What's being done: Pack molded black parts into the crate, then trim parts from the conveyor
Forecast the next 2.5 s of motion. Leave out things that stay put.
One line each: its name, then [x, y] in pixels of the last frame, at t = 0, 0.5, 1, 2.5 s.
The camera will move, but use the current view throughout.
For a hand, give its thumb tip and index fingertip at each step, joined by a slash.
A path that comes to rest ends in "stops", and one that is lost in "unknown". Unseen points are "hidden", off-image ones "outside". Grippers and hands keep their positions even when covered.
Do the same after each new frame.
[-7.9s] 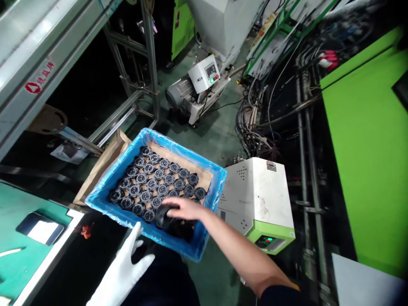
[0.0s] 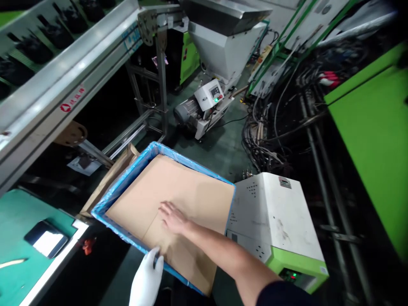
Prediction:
brown cardboard sheet: [172, 217] [168, 207] [165, 201] [162, 204]
left hand: [159, 257]/[159, 251] [150, 231]/[150, 212] [148, 210]/[145, 203] [149, 204]/[139, 193]
right hand: [164, 223]/[159, 211] [197, 234]/[192, 216] [203, 205]/[203, 194] [177, 212]/[177, 196]

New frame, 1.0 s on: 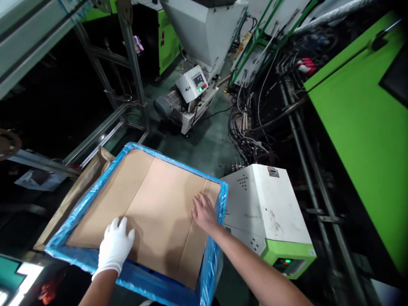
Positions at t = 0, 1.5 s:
left hand: [131, 227]/[126, 218] [131, 219]/[118, 207]
right hand: [195, 210]/[194, 198] [166, 222]/[165, 203]

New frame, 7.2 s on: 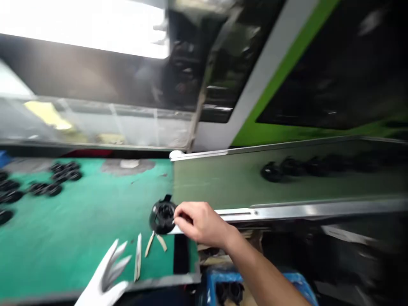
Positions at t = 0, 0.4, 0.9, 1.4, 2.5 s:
black round molded part: [163, 216] [72, 294] [40, 295] [45, 278] [47, 274]
left hand: [152, 254]/[147, 226] outside/[46, 254] outside/[19, 250] outside/[26, 239] outside/[28, 233]
right hand: [180, 220]/[178, 220] [60, 283]/[59, 262] outside/[18, 265] [9, 271]/[26, 255] [14, 269]/[30, 254]

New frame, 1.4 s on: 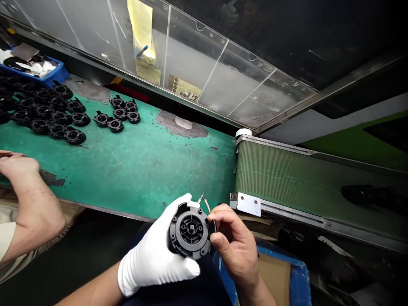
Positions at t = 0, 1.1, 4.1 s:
left hand: [201, 273]/[186, 197] [197, 262]/[187, 193] unknown
right hand: [212, 236]/[210, 221] [215, 236]/[212, 221] outside

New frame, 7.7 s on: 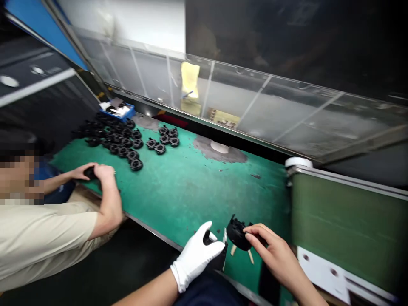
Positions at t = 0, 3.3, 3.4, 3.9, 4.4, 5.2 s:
black round molded part: [215, 250] outside outside [237, 290] [219, 277] [173, 242]
black round molded part: hidden outside outside [250, 276] [229, 253] [226, 219]
left hand: [221, 245]/[212, 223] outside/[364, 298] outside/[348, 295] outside/[242, 240] [223, 280]/[235, 241] [177, 237]/[181, 221]

